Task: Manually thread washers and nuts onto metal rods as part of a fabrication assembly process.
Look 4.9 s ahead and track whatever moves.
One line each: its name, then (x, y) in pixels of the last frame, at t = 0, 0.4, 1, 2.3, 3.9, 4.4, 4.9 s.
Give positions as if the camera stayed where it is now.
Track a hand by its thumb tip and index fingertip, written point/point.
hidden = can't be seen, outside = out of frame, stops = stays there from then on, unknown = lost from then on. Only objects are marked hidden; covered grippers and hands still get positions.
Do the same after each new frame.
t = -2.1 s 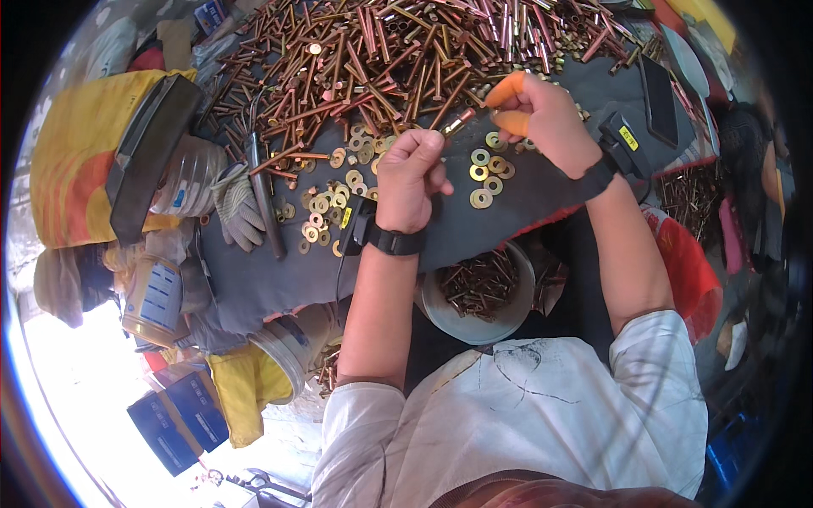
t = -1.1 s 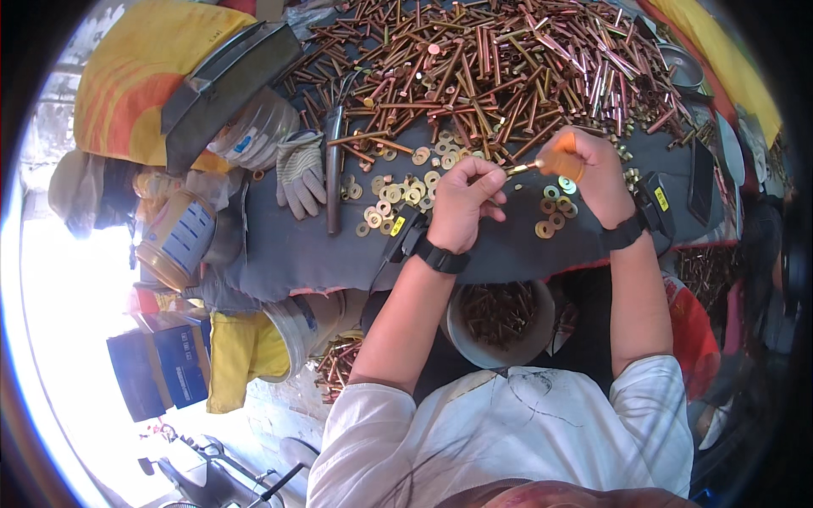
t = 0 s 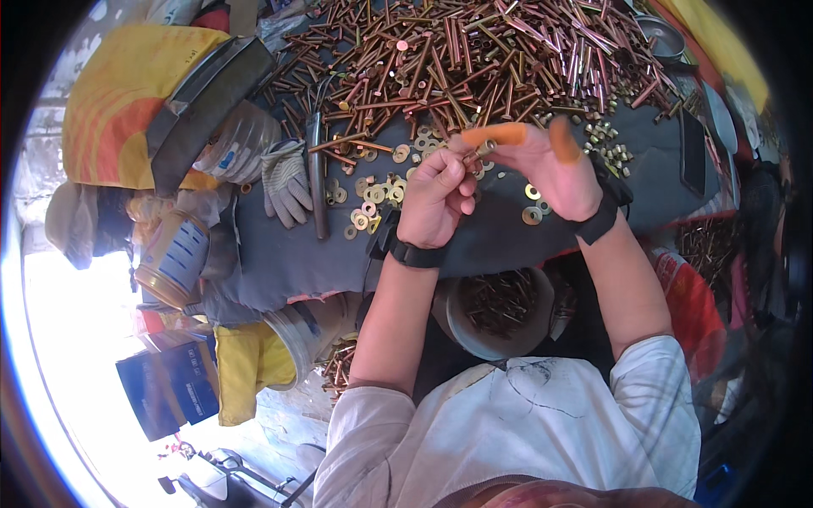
copper-coloured bolt with sleeve and washer: (473, 156) (479, 273) hidden hidden hidden hidden hidden
copper-coloured bolt: (366, 144) (367, 142) (406, 159) (501, 134) (486, 129) (482, 120) (447, 122)
brass washer: hidden hidden (495, 158) (481, 148) (468, 146) (463, 138) (422, 147)
left hand: (452, 160)/(465, 161) (373, 161)/(382, 138) (417, 169)/(416, 159) (473, 150)/(482, 154) (458, 146)/(467, 150) (458, 137)/(465, 141) (431, 136)/(437, 137)
right hand: (572, 113)/(475, 126) (545, 176)/(545, 162) (497, 155)/(500, 146) (578, 98)/(587, 79) (602, 111)/(598, 101) (654, 83)/(647, 74) unknown

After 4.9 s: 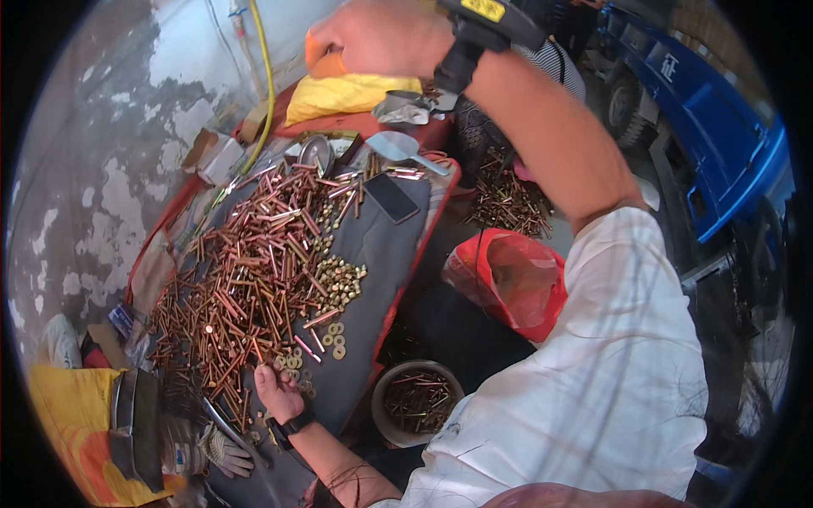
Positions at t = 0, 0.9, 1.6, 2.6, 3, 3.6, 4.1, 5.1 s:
copper-coloured bolt: (258, 354) (231, 409) (240, 413) (258, 486) (259, 474) (240, 484) stops
brass washer: (261, 377) (239, 420) hidden hidden hidden hidden hidden hidden
metal hand rake: (225, 425) (225, 425) (217, 414) (239, 494) stops
left hand: (262, 367)/(265, 365) (238, 424)/(242, 419) (246, 423)/(245, 424) (264, 499)/(263, 498) (267, 485)/(265, 488) (250, 496)/(248, 496) stops
right hand: (320, 64)/(326, 56) (246, 320)/(220, 311) (245, 353)/(221, 332) (390, 365)/(376, 349) (348, 389)/(327, 370) (366, 411)/(349, 401) unknown

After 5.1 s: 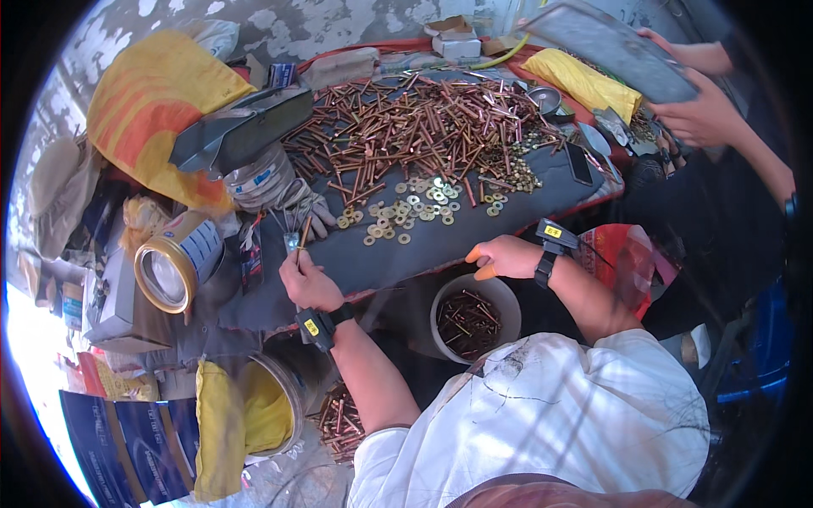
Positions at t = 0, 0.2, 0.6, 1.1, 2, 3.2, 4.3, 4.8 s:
copper-coloured bolt: (305, 235) (305, 236) (305, 236) (305, 231) (398, 184) (461, 163) (466, 168) (467, 168)
copper-coloured sleeve tube: (495, 183) (495, 183) (495, 183) (495, 183) hidden (492, 139) (496, 144) (472, 164)
left hand: (302, 252)/(298, 252) (301, 254)/(298, 253) (302, 253)/(299, 252) (302, 252)/(303, 251) (390, 197)/(391, 199) (449, 167)/(451, 170) (454, 173)/(456, 174) (458, 170)/(459, 176)
right hand: (478, 277)/(472, 259) (478, 276)/(471, 258) (480, 275)/(473, 257) (482, 269)/(476, 253) (468, 200)/(473, 186) (506, 134)/(499, 134) (508, 139)/(500, 138) (480, 182)/(481, 172)

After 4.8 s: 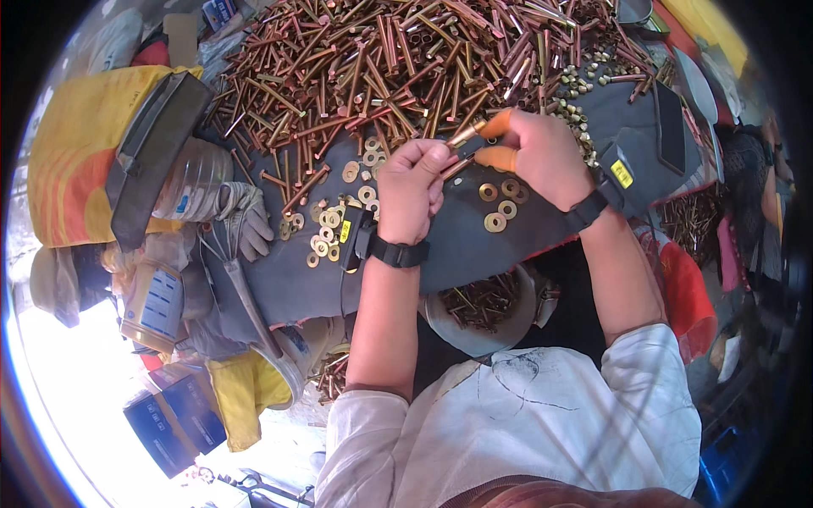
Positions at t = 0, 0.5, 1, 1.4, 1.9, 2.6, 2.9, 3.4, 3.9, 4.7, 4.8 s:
copper-coloured bolt: (462, 136) (453, 135) (456, 138) (456, 144) (451, 159) (456, 153) (454, 151) (454, 153) (454, 157) hidden hidden
copper-coloured sleeve tube: (469, 132) (454, 133) (455, 138) (451, 145) (457, 157) (457, 152) (450, 152) (452, 154) (452, 159) hidden hidden
small brass nut: hidden (494, 120) (492, 119) (481, 135) (482, 139) (483, 145) (477, 141) (475, 145) (475, 152) hidden hidden
left hand: (441, 145)/(446, 149) (434, 143)/(433, 150) (436, 148)/(435, 152) (439, 152)/(438, 153) (438, 162)/(435, 164) (439, 158)/(436, 161) (438, 158)/(435, 161) (440, 160)/(437, 165) (438, 162)/(435, 165) (409, 138)/(384, 125) (391, 138)/(374, 128)
right hand: (491, 155)/(495, 133) (505, 118)/(490, 109) (504, 122)/(489, 111) (485, 141)/(479, 124) (480, 152)/(483, 142) (484, 145)/(485, 129) (478, 137)/(478, 120) (478, 144)/(478, 134) (478, 150)/(480, 131) (498, 171)/(482, 159) (489, 160)/(473, 142)

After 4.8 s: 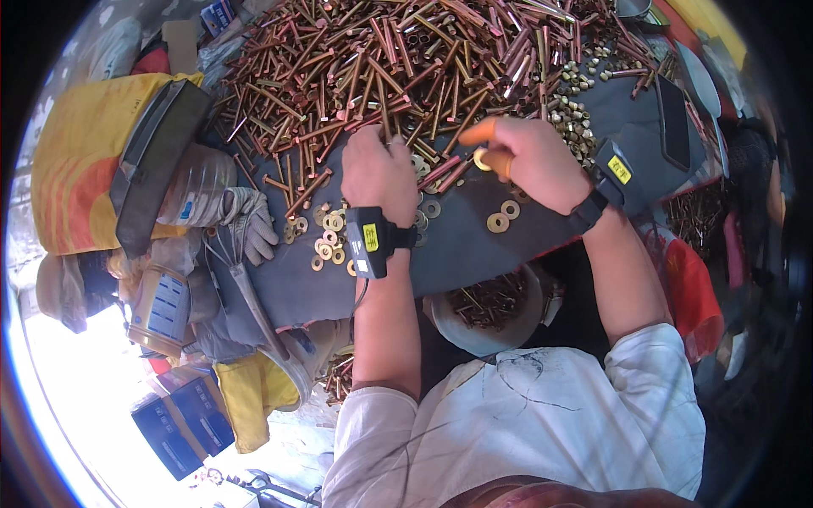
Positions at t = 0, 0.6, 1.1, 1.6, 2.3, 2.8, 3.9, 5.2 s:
copper-coloured bolt: hidden (448, 136) (444, 142) (416, 138) (464, 136) (466, 138) (472, 150) (469, 158)
brass washer: (483, 159) (482, 113) (466, 126) (408, 152) (445, 149) (442, 149) hidden hidden
copper-coloured sleeve tube: hidden hidden hidden hidden (528, 92) (482, 130) (475, 148) (479, 154)
left hand: (393, 138)/(375, 130) (416, 148)/(430, 143) (423, 152)/(436, 155) (409, 155)/(419, 140) (434, 150)/(442, 153) (431, 142)/(443, 138) (458, 159)/(454, 156) (471, 161)/(463, 156)
right hand: (492, 159)/(475, 141) (498, 113)/(484, 95) (479, 129)/(463, 107) (440, 167)/(439, 142) (548, 81)/(542, 58) (511, 116)/(508, 100) (503, 144)/(497, 125) (508, 131)/(498, 118)

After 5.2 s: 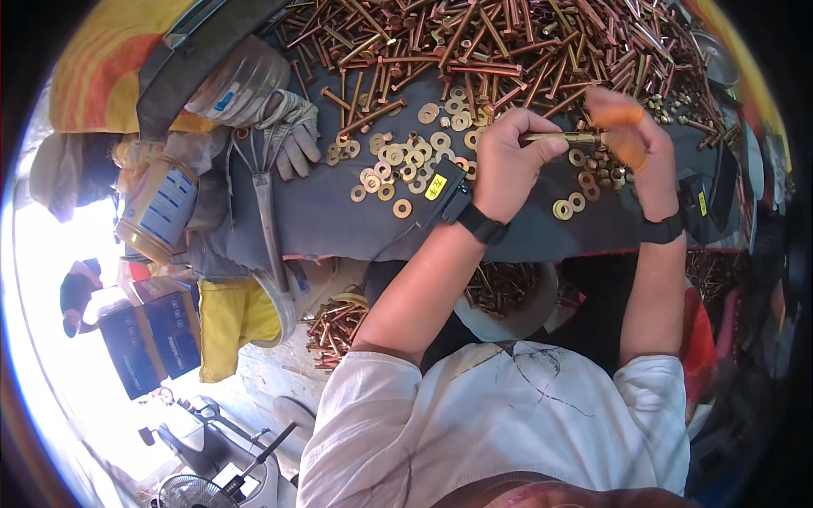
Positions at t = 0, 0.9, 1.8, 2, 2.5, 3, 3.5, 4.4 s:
copper-coloured bolt: (559, 137) (554, 137) (515, 315) (508, 321) hidden hidden hidden hidden
copper-coloured sleeve tube: (569, 137) (559, 138) (517, 319) (509, 324) hidden hidden hidden hidden
small brass nut: (602, 138) (584, 138) (526, 341) (516, 335) hidden hidden hidden hidden
red woven sack: (696, 330) (696, 330) (696, 330) (696, 330) (696, 330) (668, 360) (689, 359) (685, 363)
left hand: (561, 140)/(552, 133) (538, 140)/(536, 133) (512, 313)/(517, 306) (503, 314)/(506, 310) (540, 313)/(552, 287) (651, 386)/(639, 361) (665, 353)/(649, 353) (667, 360)/(654, 353)
right hand: (607, 127)/(598, 112) (583, 150)/(587, 129) (681, 329)/(692, 307) (696, 390)/(702, 366) (710, 438)/(721, 427) (688, 375)/(687, 376) (765, 349)/(773, 337) (753, 386)/(751, 370)

